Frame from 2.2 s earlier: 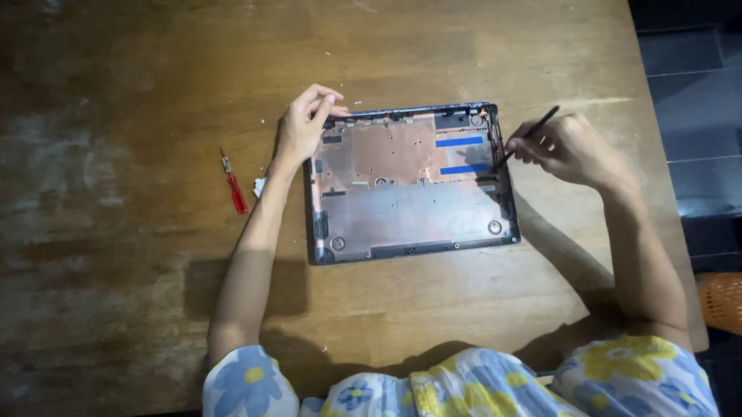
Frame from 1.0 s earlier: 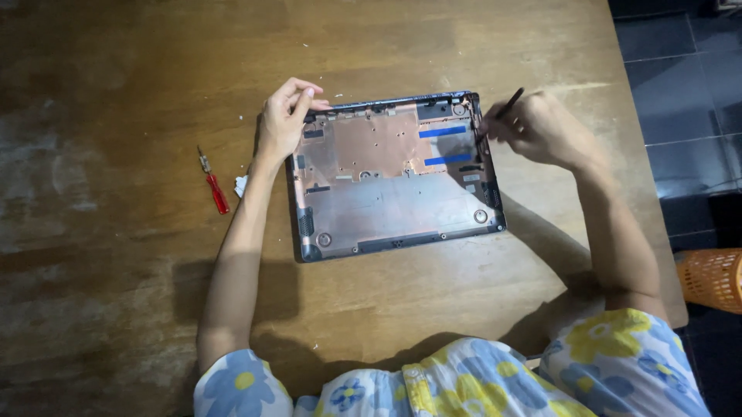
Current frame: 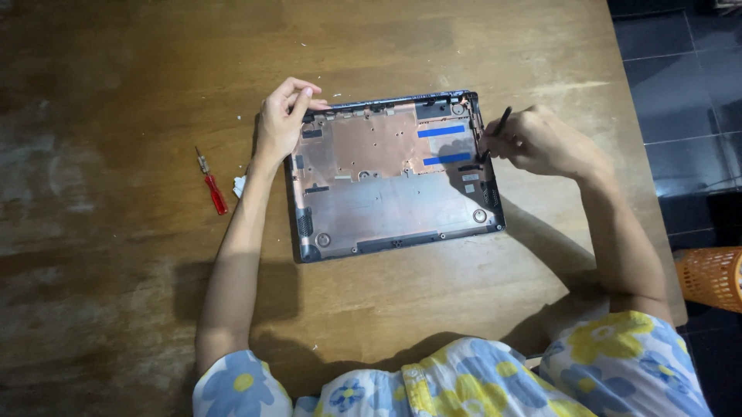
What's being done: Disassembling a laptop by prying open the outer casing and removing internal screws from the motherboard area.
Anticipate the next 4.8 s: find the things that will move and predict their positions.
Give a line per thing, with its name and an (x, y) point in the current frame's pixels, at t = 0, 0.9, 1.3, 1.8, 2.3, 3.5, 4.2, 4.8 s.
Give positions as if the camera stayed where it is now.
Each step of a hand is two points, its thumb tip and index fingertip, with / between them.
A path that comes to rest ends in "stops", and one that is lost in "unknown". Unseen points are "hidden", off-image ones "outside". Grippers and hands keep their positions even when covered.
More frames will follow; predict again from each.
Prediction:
thin black brush: (494, 136) (447, 152) (418, 160) (399, 147) (344, 160) (350, 178) (382, 224) (428, 183)
right hand: (489, 144)/(490, 149) (433, 160)/(430, 165) (405, 166)/(396, 171) (384, 153)/(375, 155) (329, 173)/(325, 174) (336, 190)/(333, 193) (376, 241)/(380, 246) (415, 195)/(425, 198)

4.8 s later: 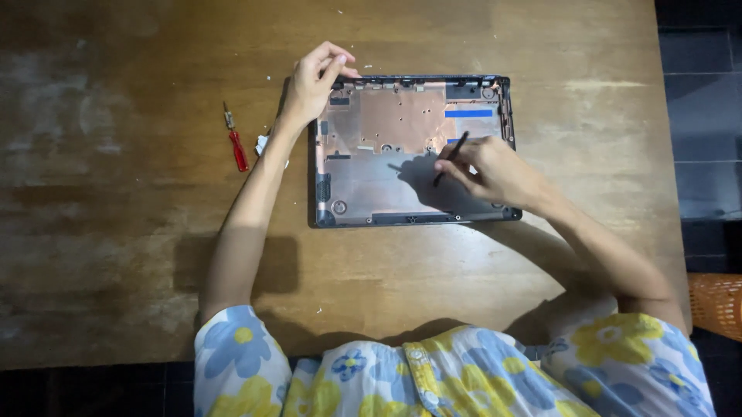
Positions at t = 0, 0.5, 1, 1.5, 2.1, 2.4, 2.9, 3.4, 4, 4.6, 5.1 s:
thin black brush: (451, 159) (441, 154) (381, 107) (381, 99) (375, 91) (374, 97) (407, 82) (426, 74) (306, 129) (290, 153) (297, 186)
copper-lined laptop bottom cover: (415, 151) (415, 151) (415, 151) (415, 151) (415, 151) (415, 151) (415, 151) (415, 151) (415, 151) (412, 147) (410, 105)
left hand: (344, 55)/(352, 60) (334, 67)/(338, 70) (318, 126)/(309, 100) (326, 146)/(304, 110) (321, 144)/(304, 123) (321, 144)/(303, 124) (321, 144)/(303, 124) (318, 142)/(301, 122) (306, 111)/(321, 108) (297, 134)/(283, 116) (292, 135)/(291, 141)
right hand: (438, 168)/(446, 174) (426, 159)/(414, 154) (365, 116)/(365, 122) (373, 103)/(366, 106) (369, 93)/(355, 94) (362, 108)/(346, 113) (393, 90)/(388, 102) (434, 85)/(410, 83) (322, 145)/(301, 124) (401, 78)/(405, 72) (474, 22)/(466, 31)

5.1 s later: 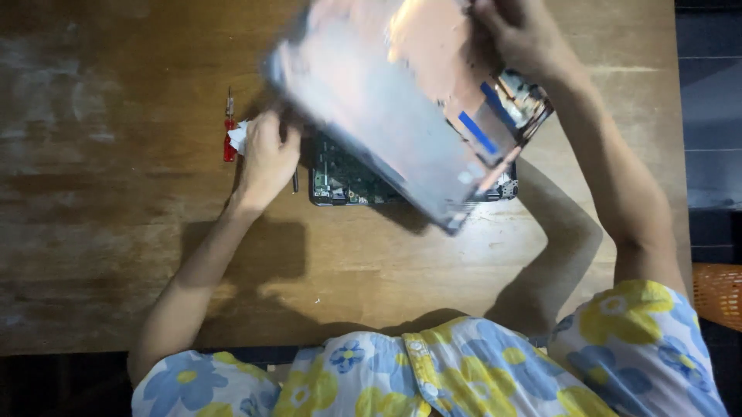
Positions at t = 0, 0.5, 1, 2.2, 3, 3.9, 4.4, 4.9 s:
copper-lined laptop bottom cover: (412, 93) (378, 77) (363, 84) (327, 88) (309, 122) hidden hidden hidden
laptop body with exposed motherboard and battery: (354, 183) (354, 183) (435, 150) (492, 96) (443, 98) (414, 118) (417, 114) (415, 120)
left hand: (290, 124)/(289, 129) (315, 119)/(308, 119) (264, 86)/(277, 105) (215, 82)/(231, 92) (291, 90)/(293, 93) (297, 87)/(324, 95) (310, 89)/(305, 91) (319, 88)/(312, 92)
right hand: (479, 4)/(471, 13) (446, 114)/(445, 109) (500, 124)/(519, 91) (593, 44)/(593, 55) (547, 40)/(528, 60) (507, 57)/(487, 78) (521, 45)/(523, 79) (506, 54)/(508, 81)

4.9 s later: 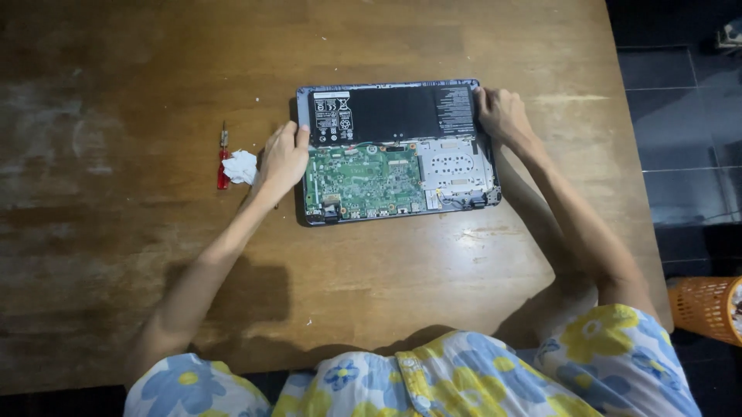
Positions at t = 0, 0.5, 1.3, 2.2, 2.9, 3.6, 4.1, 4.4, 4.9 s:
thin black brush: hidden (249, 151) (249, 151) (249, 151) (253, 170) (318, 76) (323, 88) stops
left hand: (308, 124)/(302, 127) (297, 122)/(299, 119) (296, 120)/(299, 113) (299, 114)/(302, 120) (243, 138)/(237, 147) (287, 67)/(296, 67) (268, 74)/(285, 73) stops
right hand: (476, 89)/(480, 111) (479, 85)/(477, 106) (480, 87)/(479, 112) (482, 86)/(480, 106) (480, 74)/(496, 79) (346, 80)/(332, 80) (311, 85)/(311, 107) (311, 84)/(312, 100) (309, 82)/(314, 99)

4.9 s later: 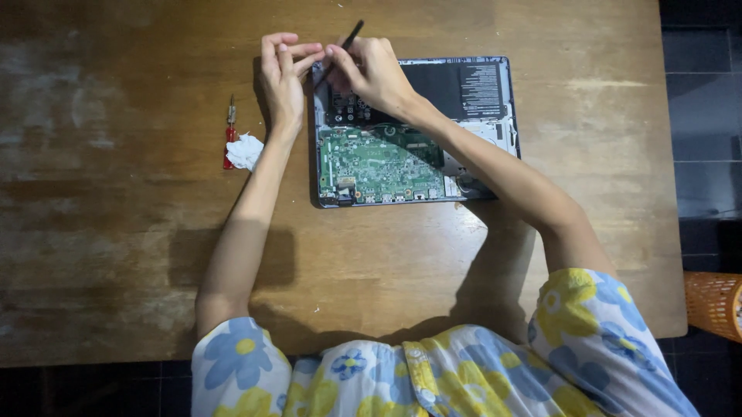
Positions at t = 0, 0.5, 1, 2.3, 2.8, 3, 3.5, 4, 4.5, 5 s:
thin black brush: (339, 54) (337, 69) (340, 61) (384, 41) (395, 47) (414, 34) (426, 34) (445, 21) (457, 14) (465, 33)
left hand: (280, 42)/(295, 40) (281, 44)/(291, 41) (280, 43)/(291, 40) (311, 66)/(303, 44) (318, 69)/(306, 43) (316, 72)/(309, 43) (311, 72)/(311, 44) (310, 73)/(313, 46) (311, 73)/(321, 50) (311, 71)/(330, 62)
right hand: (326, 52)/(330, 71) (323, 63)/(326, 92) (326, 65)/(326, 73) (385, 40)/(382, 47) (398, 49)/(407, 77) (408, 30)/(409, 42) (416, 32)/(410, 46) (434, 21)/(428, 35) (448, 14)/(440, 23) (462, 27)/(451, 44)

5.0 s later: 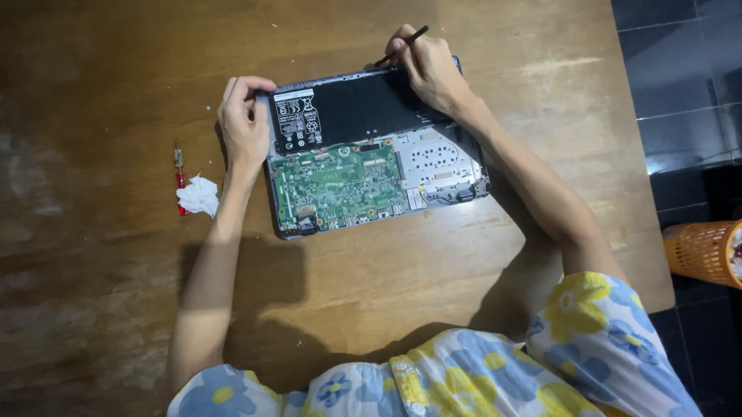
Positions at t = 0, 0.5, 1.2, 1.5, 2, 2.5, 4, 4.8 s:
thin black brush: (401, 46) (426, 43) (440, 30) (450, 30) (465, 27) (466, 46) (468, 57) (497, 105)
right hand: (399, 38)/(392, 55) (422, 34)/(411, 49) (436, 17)/(430, 36) (446, 14)/(446, 29) (461, 12)/(464, 37) (452, 40)/(465, 65) (458, 55)/(468, 76) (491, 114)/(496, 132)

